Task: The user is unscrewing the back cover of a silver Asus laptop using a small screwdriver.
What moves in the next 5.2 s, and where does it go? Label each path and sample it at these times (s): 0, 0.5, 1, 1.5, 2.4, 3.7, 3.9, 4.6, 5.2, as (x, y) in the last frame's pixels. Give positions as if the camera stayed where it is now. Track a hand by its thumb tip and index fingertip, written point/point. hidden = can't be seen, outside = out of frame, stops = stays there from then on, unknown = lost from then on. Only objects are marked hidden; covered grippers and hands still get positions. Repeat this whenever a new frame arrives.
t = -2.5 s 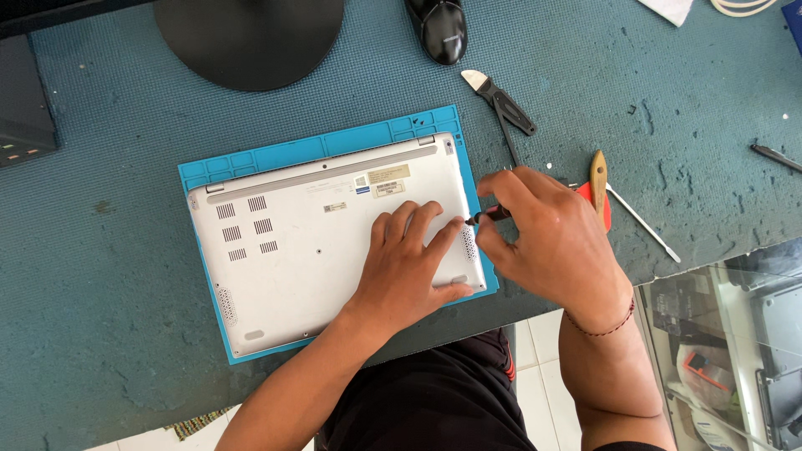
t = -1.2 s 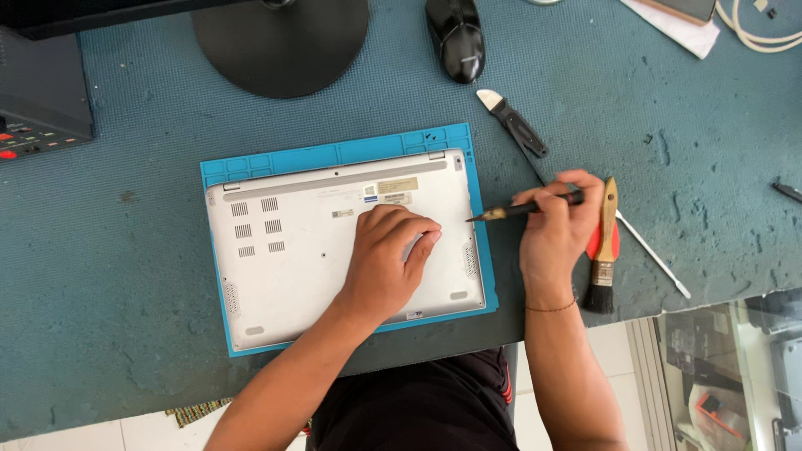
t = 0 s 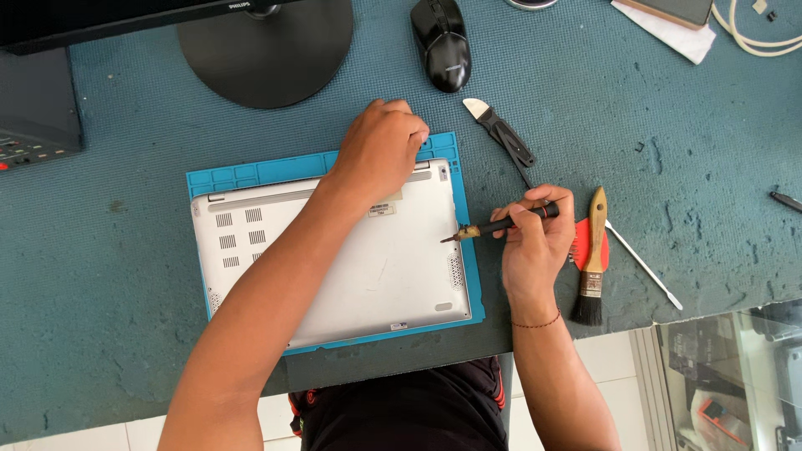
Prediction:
small black and red screwdriver: (501, 224) (478, 227) (475, 242) (485, 239) (500, 221) (510, 248) (510, 246) (514, 236) (511, 231)
left hand: (417, 140)/(408, 159) (427, 235)/(436, 225) (423, 238)/(426, 247) (428, 208)/(426, 215) (437, 136)/(418, 148) (470, 259)/(458, 266) (471, 252)/(459, 266) (450, 132)/(434, 143) (440, 131)/(428, 145)
right hand: (517, 209)/(533, 198) (491, 213)/(503, 211) (488, 227)/(502, 230) (508, 225)/(521, 230) (523, 208)/(533, 211) (527, 223)/(546, 222) (526, 220)/(544, 219) (534, 210)/(550, 203) (536, 204)/(548, 202)

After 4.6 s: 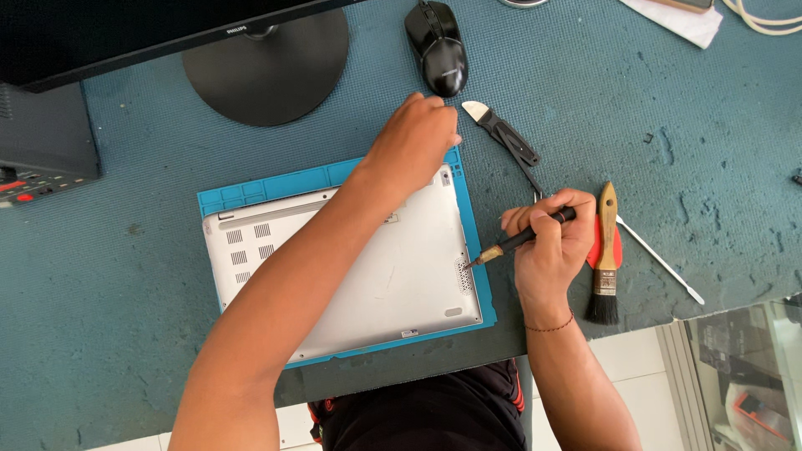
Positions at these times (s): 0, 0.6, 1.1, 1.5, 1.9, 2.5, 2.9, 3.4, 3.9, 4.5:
small black and red screwdriver: (520, 238) (517, 232) (498, 197) (473, 159) (472, 159) (457, 154) (461, 155) (457, 152) (454, 152) (453, 162)
left hand: (450, 136)/(435, 148) (441, 136)/(428, 150) (456, 260)/(433, 201) (464, 266)/(429, 198) (465, 264)/(429, 200) (478, 278)/(451, 228) (469, 279)/(448, 228) (467, 283)/(437, 220) stops
right hand: (539, 210)/(554, 203) (540, 204)/(553, 201) (513, 179)/(535, 162) (468, 143)/(493, 116) (470, 144)/(489, 136) (447, 139)/(464, 123) (439, 132)/(466, 119) (435, 126)/(452, 114) (446, 138)/(443, 112) (439, 162)/(452, 158)

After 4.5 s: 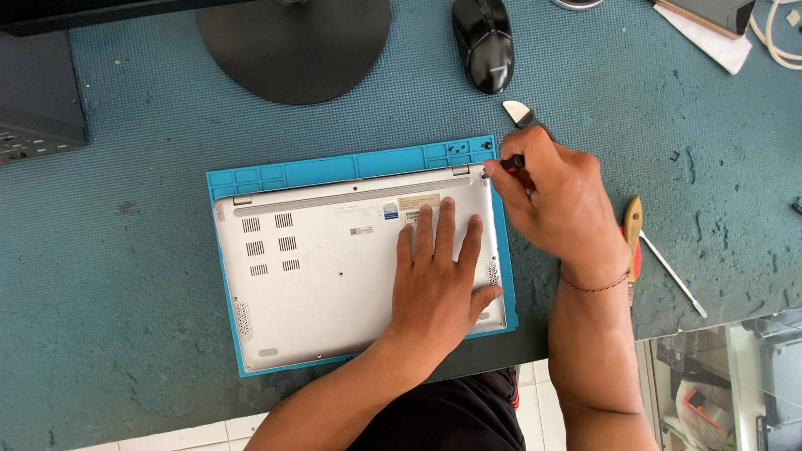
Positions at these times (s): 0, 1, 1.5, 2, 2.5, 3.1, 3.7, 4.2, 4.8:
right hand: (493, 164)/(511, 161) (513, 154)/(524, 145) (502, 155)/(548, 171) (511, 171)/(546, 162) (495, 150)/(529, 155) (494, 144)/(521, 142) (518, 159)/(525, 145) (531, 170)/(515, 151) (510, 151)/(523, 145)

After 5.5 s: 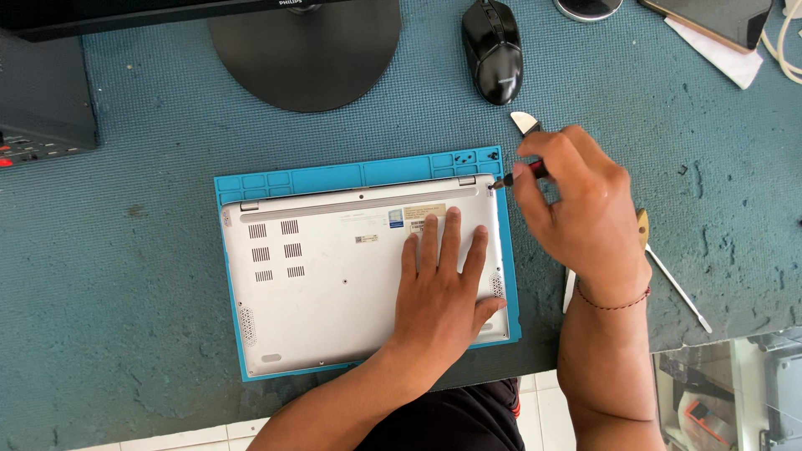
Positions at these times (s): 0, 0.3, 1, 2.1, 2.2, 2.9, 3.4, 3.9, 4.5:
small black and red screwdriver: (526, 173) (528, 173) (529, 176) (530, 172) (530, 171) (531, 172) (532, 171) (539, 172) (555, 200)
left hand: (504, 301)/(481, 229) (503, 302)/(481, 228) (504, 300)/(481, 228) (504, 301)/(481, 229) (504, 301)/(482, 229) (504, 301)/(481, 229) (504, 301)/(481, 229) (504, 301)/(481, 228) (477, 257)/(468, 233)
right hand: (526, 162)/(526, 155) (508, 165)/(526, 155) (530, 169)/(520, 153) (509, 171)/(529, 145) (513, 165)/(531, 149) (540, 175)/(530, 143) (526, 171)/(534, 140) (545, 162)/(554, 148) (574, 175)/(591, 170)

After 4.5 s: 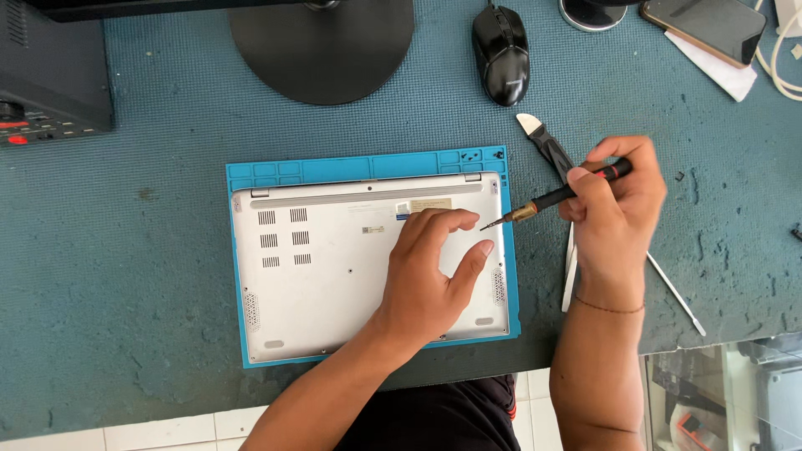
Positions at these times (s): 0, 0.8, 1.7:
left hand: (484, 245)/(475, 223) (480, 236)/(481, 234) (429, 186)/(423, 199)

